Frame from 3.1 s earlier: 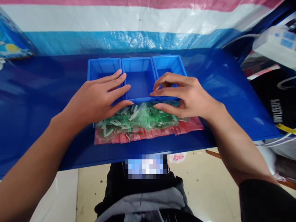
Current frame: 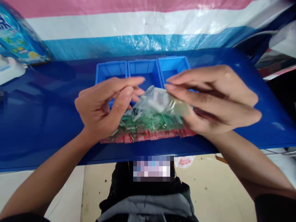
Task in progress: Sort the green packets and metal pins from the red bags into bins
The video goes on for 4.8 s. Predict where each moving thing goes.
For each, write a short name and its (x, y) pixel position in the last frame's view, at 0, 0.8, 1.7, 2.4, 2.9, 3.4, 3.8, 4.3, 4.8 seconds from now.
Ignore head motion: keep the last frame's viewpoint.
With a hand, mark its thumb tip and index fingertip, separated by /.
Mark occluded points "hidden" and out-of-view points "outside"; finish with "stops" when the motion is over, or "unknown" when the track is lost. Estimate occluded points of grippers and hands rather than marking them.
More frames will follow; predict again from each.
green packet of anchors and screws: (162, 102) (167, 81) hidden hidden (171, 89) hidden hidden hidden hidden
green packet of anchors and screws: hidden hidden (148, 115) (148, 115) (148, 103) (148, 87) (153, 93) (161, 93) (170, 95)
left hand: (131, 88)/(148, 81) (134, 96)/(138, 95) (136, 106)/(138, 94) (135, 106)/(137, 96) (132, 98)/(135, 94) (123, 89)/(138, 70) (137, 96)/(137, 98) (138, 96)/(145, 94) (138, 97)/(152, 105)
right hand: (169, 98)/(168, 89) (175, 79)/(173, 78) (166, 95)/(169, 94) (162, 103)/(158, 98) (151, 137)/(146, 129) (168, 99)/(157, 85) (161, 108)/(155, 88) (176, 98)/(174, 68) (165, 103)/(159, 96)

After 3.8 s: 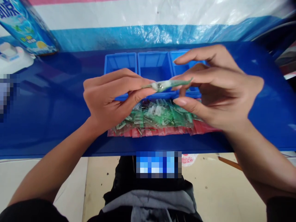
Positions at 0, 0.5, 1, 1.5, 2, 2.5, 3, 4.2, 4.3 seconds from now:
green packet of anchors and screws: (168, 85) (178, 84) (188, 87) (183, 74) (183, 80) (183, 80) (183, 82) hidden hidden
green packet of anchors and screws: hidden hidden hidden (162, 116) (162, 116) (162, 116) hidden (176, 82) (175, 83)
left hand: (152, 87)/(151, 89) (153, 87)/(161, 85) (153, 87)/(168, 97) (149, 80)/(163, 87) (147, 79)/(161, 87) (147, 78)/(161, 82) (147, 95)/(149, 87) (144, 90)/(172, 60) (145, 91)/(171, 76)
right hand: (175, 101)/(174, 77) (196, 90)/(199, 55) (183, 95)/(174, 88) (185, 72)/(184, 72) (184, 76)/(182, 73) (179, 87)/(180, 93) (162, 124)/(156, 121) (187, 86)/(196, 58) (185, 89)/(188, 66)

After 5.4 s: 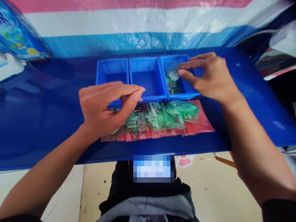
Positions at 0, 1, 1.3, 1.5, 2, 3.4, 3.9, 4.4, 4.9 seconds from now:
green packet of anchors and screws: (158, 117) (158, 117) (158, 117) (158, 117) hidden (162, 102) (164, 83) (153, 86) (159, 90)
left hand: (140, 90)/(149, 93) (136, 90)/(143, 94) (135, 90)/(139, 89) (140, 98)/(143, 87) (136, 100)/(144, 94) (137, 99)/(157, 95) (134, 95)/(143, 95) (146, 137)/(140, 118) (147, 92)/(150, 99)
right hand: (177, 71)/(178, 72) (170, 89)/(164, 79) (164, 110)/(161, 99) (157, 129)/(148, 110) (157, 122)/(151, 118) (169, 98)/(168, 75) (173, 96)/(175, 90) (172, 104)/(167, 89) unknown

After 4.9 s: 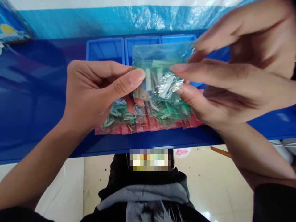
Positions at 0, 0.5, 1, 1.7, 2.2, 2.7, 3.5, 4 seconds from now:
green packet of anchors and screws: (160, 73) (195, 46) (188, 71) (177, 73) (178, 72) (177, 71) (177, 68) (177, 68)
left hand: (145, 76)/(148, 84) (123, 51)/(143, 66) (123, 56)/(142, 65) (132, 59)/(145, 67) (126, 54)/(146, 63) (125, 54)/(145, 64) (138, 91)/(140, 81) (134, 90)/(139, 83)

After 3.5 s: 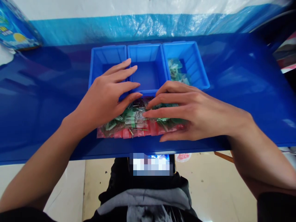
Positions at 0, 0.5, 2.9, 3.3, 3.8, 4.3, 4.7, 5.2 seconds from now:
green packet of anchors and screws: (164, 113) (163, 114) (165, 84) (201, 53) (177, 73) (174, 72) stops
green packet of anchors and screws: hidden hidden hidden (156, 108) (156, 108) (156, 108) (156, 108) (159, 101)
left hand: (140, 96)/(142, 86) (136, 95)/(140, 88) (140, 83)/(154, 48) (128, 68)/(137, 48) (126, 69)/(141, 62) (128, 69)/(141, 64) (130, 71)/(144, 63) (128, 75)/(145, 64)
right hand: (158, 133)/(146, 118) (161, 126)/(173, 125) unknown

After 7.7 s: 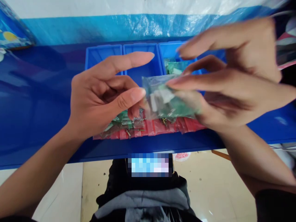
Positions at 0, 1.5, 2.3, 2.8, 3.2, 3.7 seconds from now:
left hand: (146, 96)/(161, 55) (135, 77)/(145, 66) (134, 76)/(145, 67) (134, 99)/(137, 86) (129, 97)/(138, 93) (129, 97)/(137, 93)

